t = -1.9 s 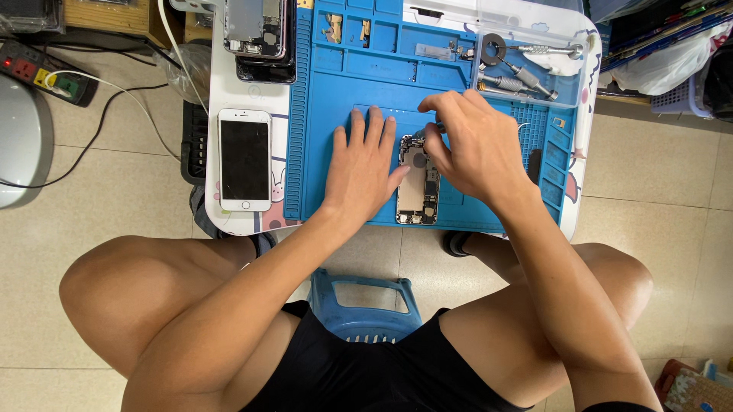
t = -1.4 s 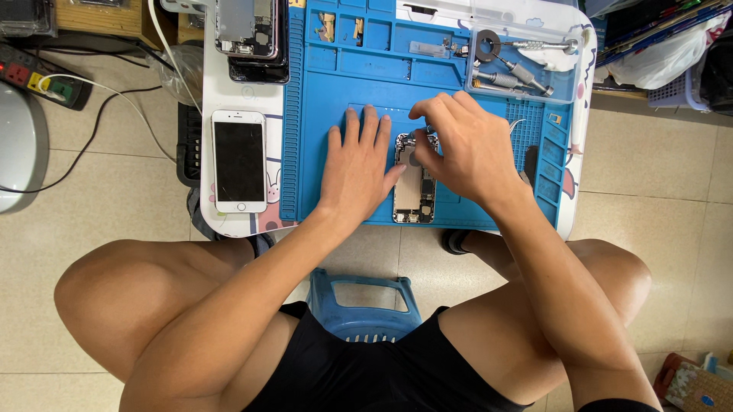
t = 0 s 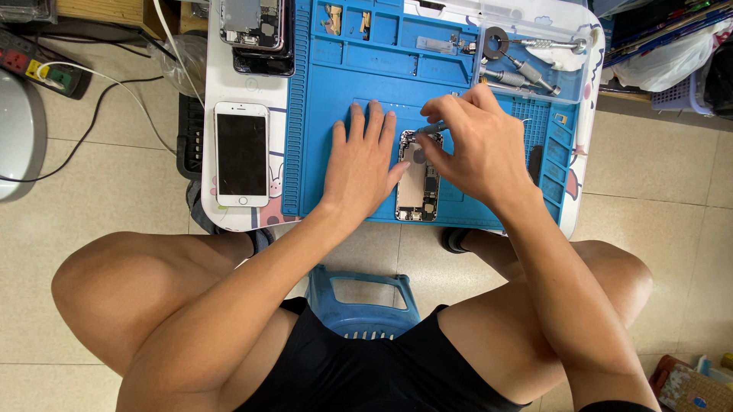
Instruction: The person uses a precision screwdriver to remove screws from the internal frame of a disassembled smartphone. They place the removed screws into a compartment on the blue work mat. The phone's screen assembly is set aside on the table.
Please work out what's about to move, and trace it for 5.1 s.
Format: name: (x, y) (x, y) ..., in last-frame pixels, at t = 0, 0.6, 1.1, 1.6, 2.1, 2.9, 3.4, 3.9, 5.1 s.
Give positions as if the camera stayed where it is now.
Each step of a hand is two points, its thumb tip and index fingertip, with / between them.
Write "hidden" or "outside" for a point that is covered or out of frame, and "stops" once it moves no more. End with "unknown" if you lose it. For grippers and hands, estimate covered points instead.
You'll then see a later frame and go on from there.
blue precision screwdriver: (436, 127) (450, 111) (441, 96) (433, 100) (434, 101) (477, 98) (483, 107) (479, 108) (434, 107)
left hand: (408, 165)/(390, 118) (409, 165)/(390, 117) (409, 160)/(383, 108) (409, 157)/(381, 112) (409, 152)/(385, 105) (411, 153)/(387, 97) (412, 161)/(386, 108) (409, 154)/(387, 105) (405, 158)/(382, 110)
right hand: (426, 136)/(426, 118) (438, 112)/(447, 101) (430, 94)/(440, 90) (427, 101)/(433, 93) (423, 103)/(432, 95) (466, 96)/(478, 94) (474, 101)/(488, 93) (468, 104)/(478, 102) (424, 105)/(429, 102)

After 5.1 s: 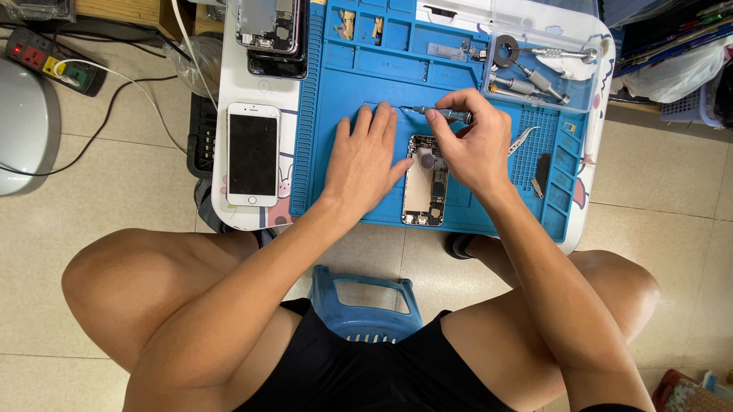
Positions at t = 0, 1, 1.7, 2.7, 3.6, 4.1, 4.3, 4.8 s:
blue precision screwdriver: (443, 113) (445, 114) (444, 110) (477, 105) (483, 107) stops
left hand: (413, 163)/(392, 115) (414, 161)/(401, 116) (413, 158)/(395, 111) (418, 157)/(397, 110) (414, 148)/(398, 103) (411, 151)/(395, 109) (409, 155)/(396, 119) (406, 149)/(399, 116)
right hand: (433, 111)/(439, 108) (433, 110)/(440, 107) (433, 107)/(438, 103) (466, 99)/(472, 97) (474, 99)/(479, 97) stops

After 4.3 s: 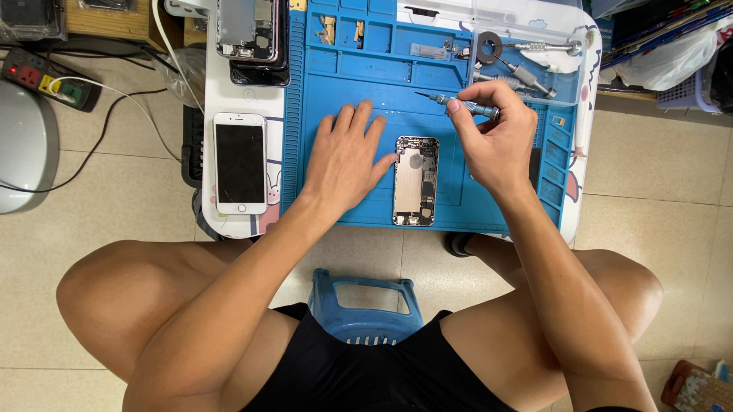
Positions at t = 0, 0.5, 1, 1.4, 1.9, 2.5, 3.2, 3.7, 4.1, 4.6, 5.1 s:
blue precision screwdriver: (465, 105) (463, 107) (466, 106) (466, 110) (438, 126) (435, 127) (428, 124) stops
left hand: (395, 156)/(380, 121) (393, 151)/(384, 117) (393, 153)/(384, 116) (405, 177)/(397, 138) (409, 194)/(401, 155) stops
right hand: (455, 99)/(460, 96) (454, 100)/(459, 98) (455, 100)/(462, 97) (458, 102)/(456, 108) (422, 124)/(432, 127) (418, 124)/(429, 126) (417, 114)/(423, 108) (419, 121)/(414, 96) (422, 120)/(415, 100) (414, 120)/(414, 108) (416, 121)/(414, 109)

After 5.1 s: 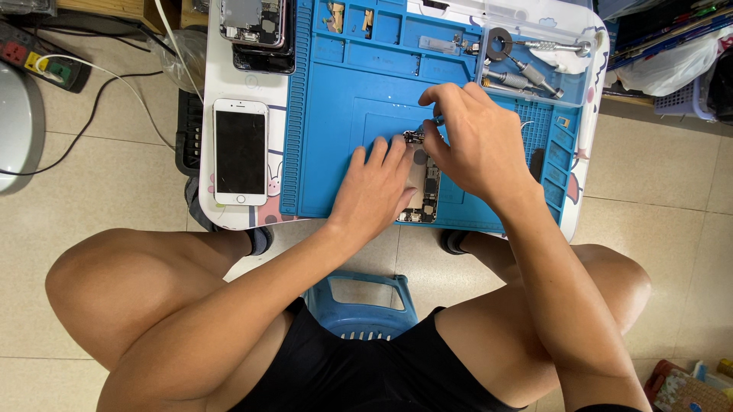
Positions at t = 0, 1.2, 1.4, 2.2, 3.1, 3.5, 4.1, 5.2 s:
blue precision screwdriver: (438, 119) (442, 122) (445, 123) (469, 106) (432, 103) (416, 100) (414, 104) hidden
right hand: (426, 116)/(425, 104) (434, 126)/(431, 105) (436, 128)/(433, 109) (458, 97)/(461, 97) (439, 101)/(430, 98) (424, 100)/(414, 98) (419, 99)/(408, 91) (430, 105)/(407, 103)

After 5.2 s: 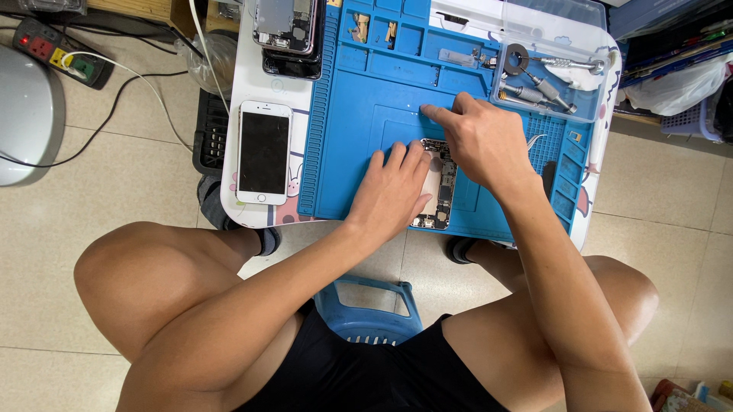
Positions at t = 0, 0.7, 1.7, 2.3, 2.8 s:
blue precision screwdriver: hidden (514, 127) (568, 156) (571, 147) (574, 140)
curved metal tweezers: (531, 142) (531, 142) (531, 142) (532, 163) (523, 167)
left hand: (429, 198)/(422, 158) (431, 197)/(425, 156) (436, 171)/(433, 152) (436, 145)/(430, 146) (435, 170)/(434, 153)
right hand: (450, 115)/(428, 113) (509, 127)/(491, 126) (527, 164)/(537, 178) (549, 155)/(535, 136) (564, 141)/(578, 135)

